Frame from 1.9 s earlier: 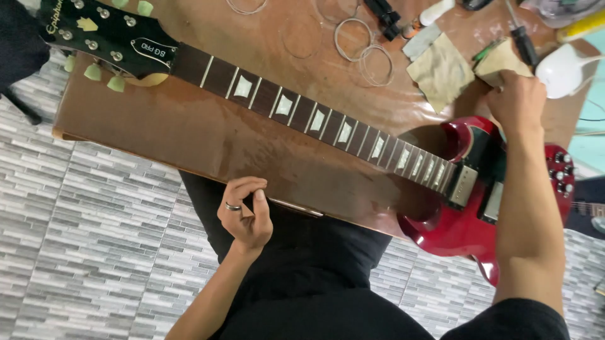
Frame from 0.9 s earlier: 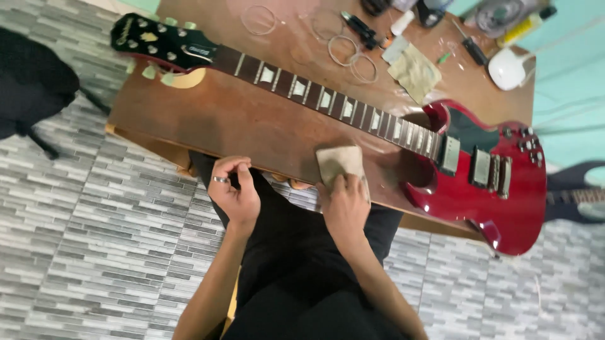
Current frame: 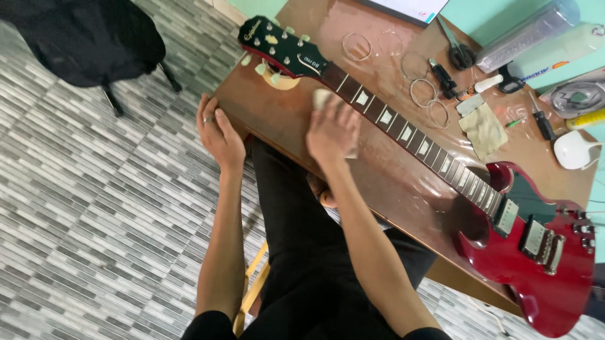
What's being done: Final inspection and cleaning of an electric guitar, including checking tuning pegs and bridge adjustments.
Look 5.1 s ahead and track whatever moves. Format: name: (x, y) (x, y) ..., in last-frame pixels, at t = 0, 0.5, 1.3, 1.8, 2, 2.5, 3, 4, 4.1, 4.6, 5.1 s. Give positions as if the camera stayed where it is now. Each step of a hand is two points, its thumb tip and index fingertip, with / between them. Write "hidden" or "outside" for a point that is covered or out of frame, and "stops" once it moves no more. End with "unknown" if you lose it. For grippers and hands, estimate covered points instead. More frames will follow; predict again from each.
folded beige cloth: (333, 121) (414, 177) (327, 99) (254, 104) (235, 84) (347, 126) (384, 161) (461, 234) (459, 230) (485, 284) (416, 244)
left hand: (214, 111)/(215, 99) (173, 122)/(185, 109) (260, 145)/(258, 131) (230, 142)/(231, 127) (224, 143)/(224, 129) (255, 134)/(255, 120) (291, 145)/(294, 138) (325, 168)/(327, 164) (325, 166)/(330, 165) (340, 170)/(346, 169) (389, 222)/(379, 226)
right hand: (316, 113)/(336, 100) (403, 193)/(423, 176) (318, 75)/(326, 55) (236, 114)/(238, 90) (210, 99)/(219, 74) (338, 111)/(348, 117) (381, 153)/(392, 157) (429, 234)/(437, 231) (423, 229)/(441, 218) (458, 293)/(460, 291) (423, 274)/(408, 243)

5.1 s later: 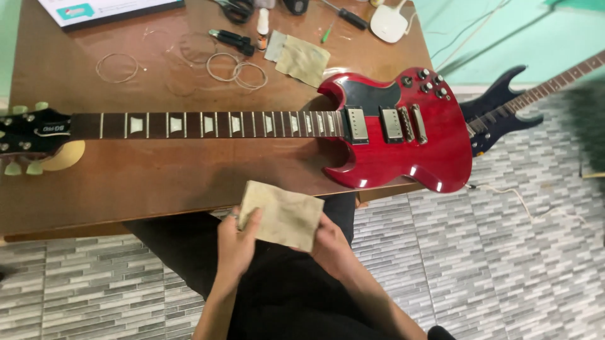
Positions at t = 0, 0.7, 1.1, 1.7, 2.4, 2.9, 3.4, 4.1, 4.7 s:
folded beige cloth: (281, 215) (374, 44) (346, 43) (339, 40) stops
off-white rag: hidden hidden (355, 60) (361, 57) (342, 31) (342, 31) (342, 31) (364, 10) (337, 10)
left hand: (261, 208)/(260, 215) (238, 172)/(237, 171) (233, 171)/(235, 168) (235, 170)/(238, 168) (238, 171)/(241, 168) stops
right hand: (317, 229)/(300, 207) (397, 46)/(411, 50) (349, 63)/(360, 52) (366, 43)/(364, 43) (344, 29)/(344, 25) (345, 36)/(337, 12) (335, 20)/(331, 3) (335, 48)/(357, 59) (312, 55)/(319, 49)

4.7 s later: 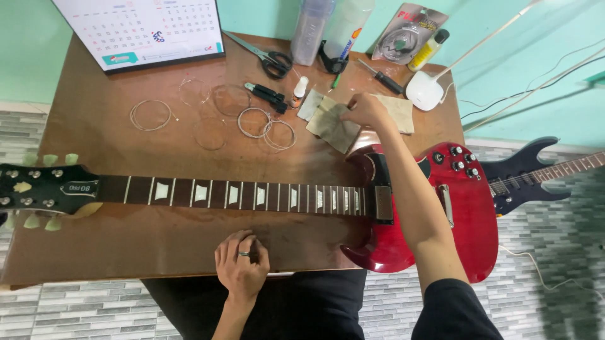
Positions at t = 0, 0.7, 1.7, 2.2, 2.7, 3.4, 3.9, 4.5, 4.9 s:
yellow-green cloth: (334, 125) (333, 114) (390, 78) (393, 110) (355, 97) stops
small gray sandpaper piece: (310, 105) (311, 104) (368, 84) (376, 105) (353, 96) stops
off-white rag: (395, 113) (395, 113) (395, 113) (395, 113) (395, 113) (395, 113) (372, 111) (375, 96) (379, 98)
right hand: (342, 117)/(349, 109) (345, 104)/(352, 105) (411, 72)/(417, 80) (400, 111)/(422, 113) (387, 96)/(384, 86) (380, 92)/(376, 85) (389, 93)/(376, 91) (361, 113)/(362, 109) (362, 112)/(358, 112)

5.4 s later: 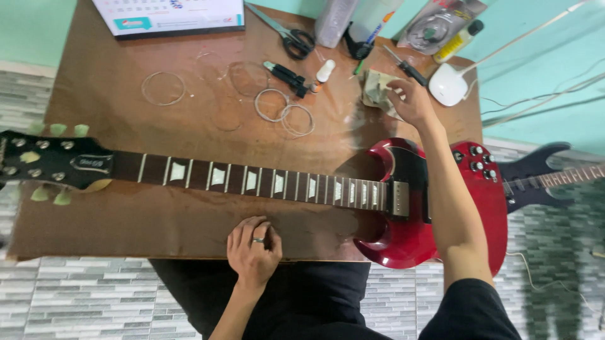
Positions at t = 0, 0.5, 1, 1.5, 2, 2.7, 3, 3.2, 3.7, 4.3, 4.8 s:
coiled guitar string: (298, 120) (298, 120) (253, 99) (250, 90) (247, 81) stops
coiled guitar string: (271, 105) (271, 105) (245, 100) (240, 92) (236, 84) stops
thin coiled guitar string: (164, 89) (164, 89) (164, 89) (164, 89) (166, 89) (223, 85) stops
left hand: (265, 225)/(269, 224) (268, 229)/(269, 228) (270, 231)/(269, 228) (269, 230)/(270, 226) (273, 232)/(272, 227) (173, 179)/(173, 164) (146, 188)/(151, 187) (143, 190)/(166, 165) (155, 187)/(175, 159) (84, 180)/(114, 198) (277, 182)/(284, 211)
right hand: (390, 91)/(386, 86) (345, 124)/(344, 107) (261, 118)/(272, 98) (198, 109)/(202, 99) (177, 93)/(178, 90) (188, 125)/(195, 109) (230, 87)/(233, 85) (241, 81)/(244, 77) (254, 123)/(259, 106) (350, 277)/(346, 280) (333, 253)/(330, 253)

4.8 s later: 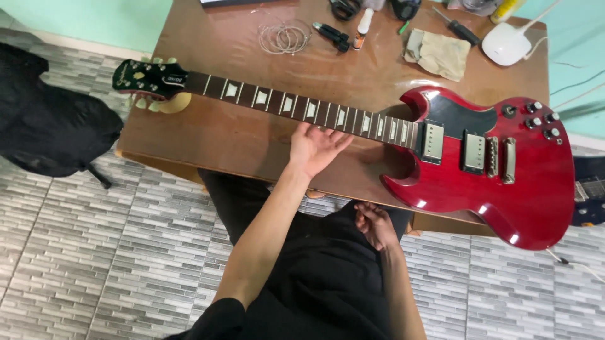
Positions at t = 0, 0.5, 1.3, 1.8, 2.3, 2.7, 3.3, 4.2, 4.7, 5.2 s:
left hand: (309, 122)/(311, 143) (168, 91)/(194, 71) (167, 76)/(180, 94) (187, 72)/(182, 88) (205, 73)/(203, 77) (183, 71)/(194, 76) (342, 135)/(377, 130) (368, 111)/(387, 109) (335, 114)/(364, 108) (377, 153)/(381, 138)

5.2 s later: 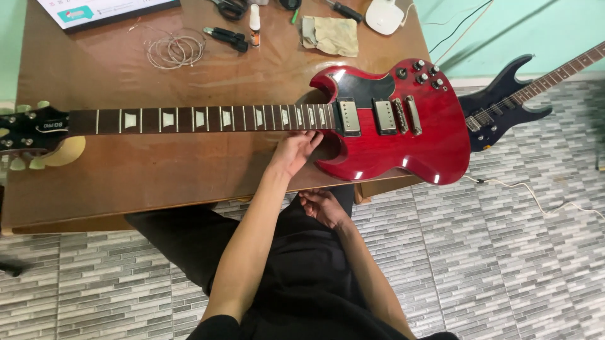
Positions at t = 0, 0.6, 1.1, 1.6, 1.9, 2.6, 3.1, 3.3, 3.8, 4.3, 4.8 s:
left hand: (309, 140)/(308, 125) (338, 132)/(322, 126) (323, 141)/(310, 134) (304, 141)/(308, 128) (224, 135)/(255, 125) (240, 121)/(236, 121) (270, 106)/(257, 127) (280, 117)/(256, 124) (211, 114)/(207, 131) (84, 116)/(101, 129) (49, 130)/(90, 136)

